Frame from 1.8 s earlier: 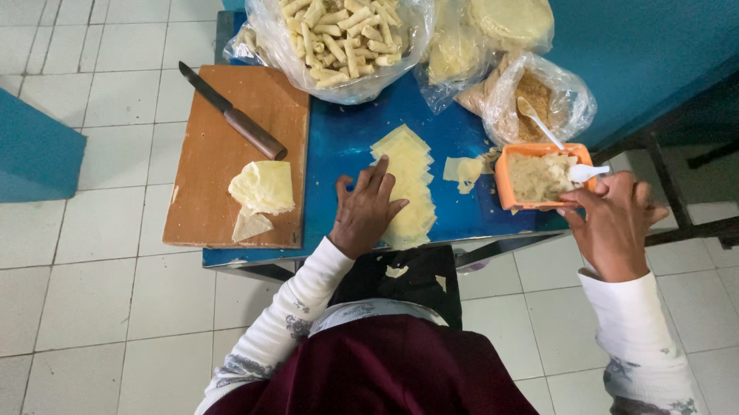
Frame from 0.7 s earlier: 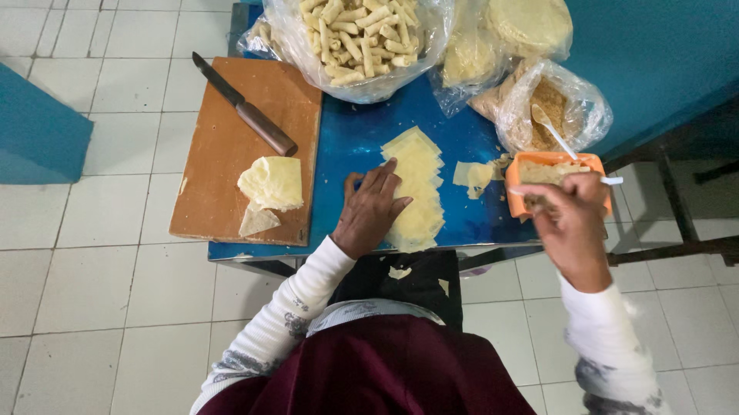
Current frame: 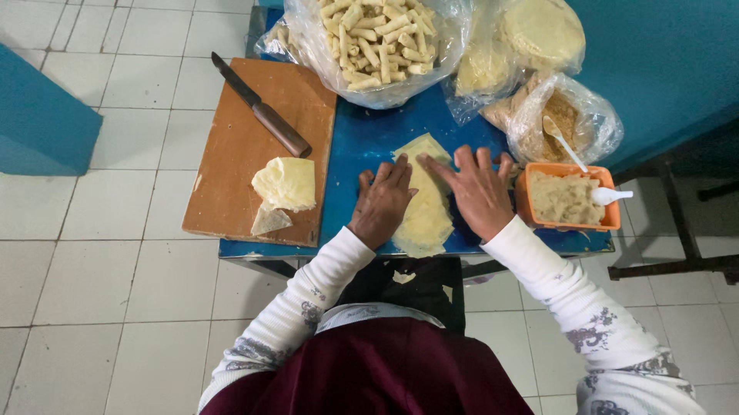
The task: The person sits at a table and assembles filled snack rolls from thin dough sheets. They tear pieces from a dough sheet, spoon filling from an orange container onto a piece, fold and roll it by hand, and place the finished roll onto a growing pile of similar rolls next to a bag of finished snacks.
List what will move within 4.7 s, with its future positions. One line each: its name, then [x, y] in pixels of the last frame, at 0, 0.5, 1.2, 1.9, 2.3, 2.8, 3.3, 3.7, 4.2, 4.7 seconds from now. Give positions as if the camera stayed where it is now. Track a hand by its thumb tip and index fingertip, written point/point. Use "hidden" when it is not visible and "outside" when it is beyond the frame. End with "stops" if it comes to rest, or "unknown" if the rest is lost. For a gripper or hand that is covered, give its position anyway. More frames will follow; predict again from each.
white plastic spoon stained with brown filling: [563, 143] [563, 143] [563, 143] [563, 138] [555, 132] [562, 142] [439, 241] [434, 249] [526, 187] [553, 135]
left hand: [414, 193]/[407, 166] [417, 193]/[408, 168] [417, 193]/[408, 166] [413, 185]/[410, 159] [404, 219]/[393, 201] [398, 237]/[389, 227] [397, 238]/[390, 234] [401, 237]/[399, 227] [409, 260]/[409, 229] [412, 256]/[409, 232]
right hand: [460, 174]/[428, 155] [455, 148]/[419, 125] [455, 153]/[419, 127] [561, 135]/[568, 124] [550, 120]/[550, 117] [563, 143]/[561, 135] [448, 243]/[443, 234] [446, 262]/[439, 246] [537, 209]/[534, 198] [475, 228]/[464, 217]

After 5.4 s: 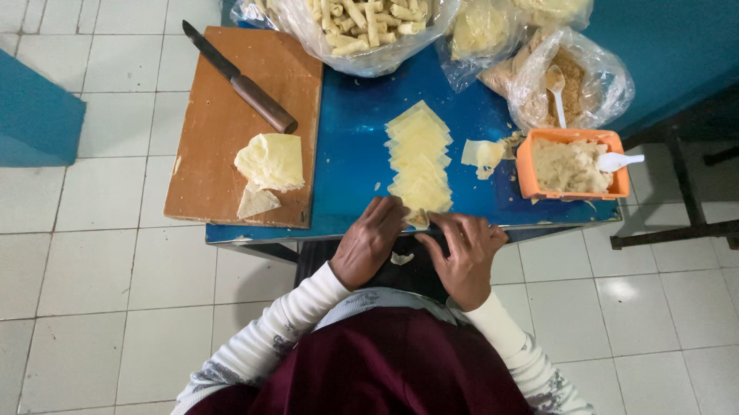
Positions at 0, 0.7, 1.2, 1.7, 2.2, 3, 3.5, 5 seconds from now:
white plastic spoon stained with brown filling: [558, 98] [558, 98] [558, 98] [558, 98] [558, 98] [558, 98] [558, 98] [550, 120]
thin square dough wrapper: [418, 217] [414, 214] [413, 211] [417, 211] [422, 205] [425, 118] hidden hidden
left hand: [403, 227]/[407, 209] [406, 213]/[408, 211] [412, 210]/[406, 204] [410, 214]/[411, 203] [408, 214]/[409, 196] [416, 240]/[420, 207] [414, 241]/[422, 207] [394, 216]/[383, 199]
right hand: [419, 236]/[431, 218] [422, 217]/[421, 211] [420, 214]/[419, 209] [420, 214]/[421, 206] [443, 224]/[428, 200] [428, 117]/[431, 75] [566, 84]/[572, 88] [564, 131]/[559, 123]

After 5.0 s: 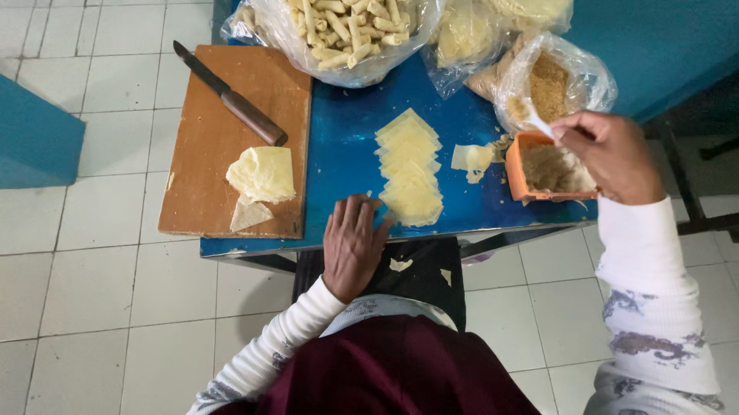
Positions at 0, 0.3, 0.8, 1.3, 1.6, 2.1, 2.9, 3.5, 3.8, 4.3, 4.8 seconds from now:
white plastic spoon stained with brown filling: [537, 122] [440, 196] [435, 206] [436, 206] [501, 161] [550, 104] stops
left hand: [388, 223]/[377, 206] [391, 217]/[379, 210] [392, 207]/[387, 214] [396, 206]/[393, 207] [406, 217]/[401, 205] [407, 220]/[406, 205] [422, 232]/[429, 197] [421, 233]/[414, 202] [410, 214]/[411, 208] [415, 217]/[409, 209] [410, 202]/[405, 202]
right hand: [553, 132]/[547, 124] [463, 200]/[461, 197] [465, 209]/[455, 200] [475, 213]/[461, 205] [529, 176]/[531, 174] [500, 145]/[488, 144] [439, 219]/[432, 197] [432, 219]/[428, 207] [430, 201]/[432, 193] [424, 213]/[421, 204] [422, 201]/[420, 197]

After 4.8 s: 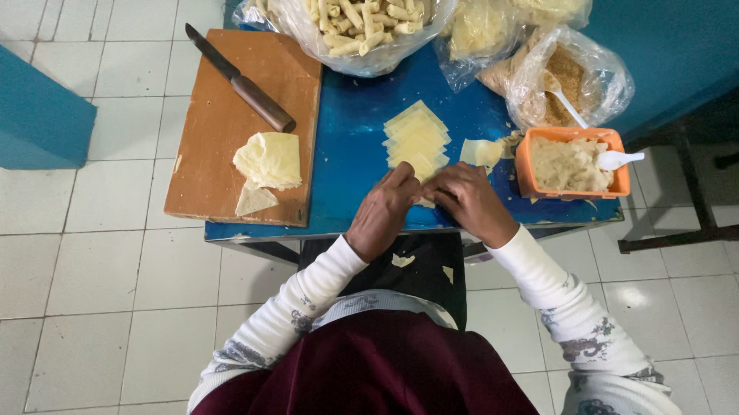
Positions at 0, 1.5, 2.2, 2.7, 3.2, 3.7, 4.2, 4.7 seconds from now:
thin square dough wrapper: [423, 195] [421, 194] [426, 182] [423, 167] hidden hidden hidden hidden
left hand: [416, 196]/[411, 196] [405, 211]/[409, 201] [396, 231]/[407, 207] [412, 232]/[410, 215] stops
right hand: [428, 196]/[427, 192] [424, 196]/[427, 188] [438, 196]/[417, 166] [418, 179]/[405, 143] outside [563, 101]/[576, 101] [588, 101]/[585, 102] [580, 111]/[577, 105]

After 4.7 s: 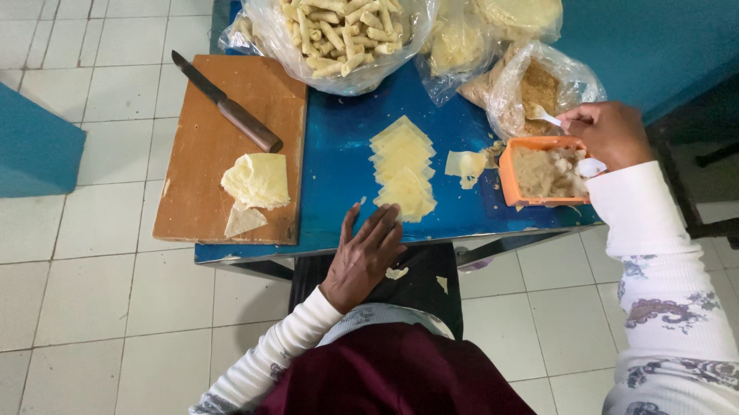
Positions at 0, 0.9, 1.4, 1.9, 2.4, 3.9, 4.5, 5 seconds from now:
white plastic spoon stained with brown filling: [553, 120] [433, 200] [430, 204] [430, 208] [564, 114] [533, 113] stops
left hand: [402, 247]/[398, 227] [387, 210]/[377, 198] [388, 201]/[385, 203] [387, 207]/[387, 200] [387, 214]/[394, 199] [383, 213]/[387, 204] [387, 209]/[386, 207] [395, 205]/[393, 203]
right hand: [560, 119]/[557, 114] [449, 203]/[444, 197] [455, 216]/[443, 201] [463, 219]/[447, 204] [584, 122]/[585, 126] [442, 201]/[442, 195] [431, 210]/[435, 203] [429, 209]/[426, 184]

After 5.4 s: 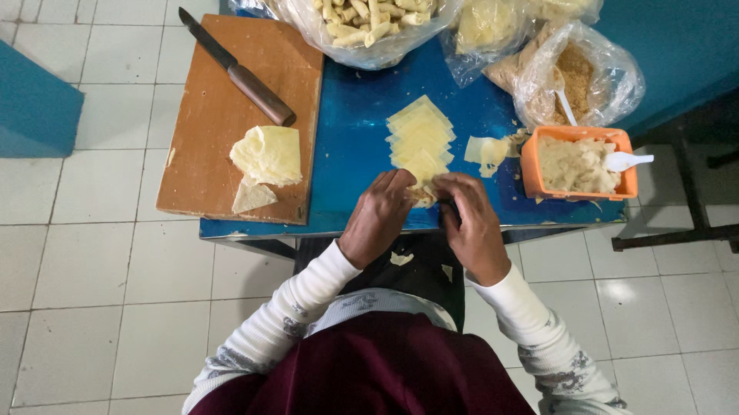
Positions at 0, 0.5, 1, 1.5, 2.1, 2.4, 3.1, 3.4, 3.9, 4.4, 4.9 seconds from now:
left hand: [413, 199]/[411, 184] [404, 202]/[400, 183] [391, 191]/[391, 187] [397, 194]/[397, 185] [391, 194]/[394, 188] [396, 195]/[401, 186] [397, 181]/[402, 178] [400, 193]/[410, 182] [411, 186]/[414, 188] [416, 193]/[409, 189] [415, 184]/[414, 182]
right hand: [444, 207]/[438, 183] [438, 210]/[434, 190] [439, 211]/[439, 189] [438, 211]/[437, 190] [436, 212]/[436, 189] [435, 212]/[435, 189] [430, 212]/[429, 191] [431, 209]/[429, 191] [433, 183]/[435, 176] [426, 198]/[427, 188] [429, 186]/[429, 179]

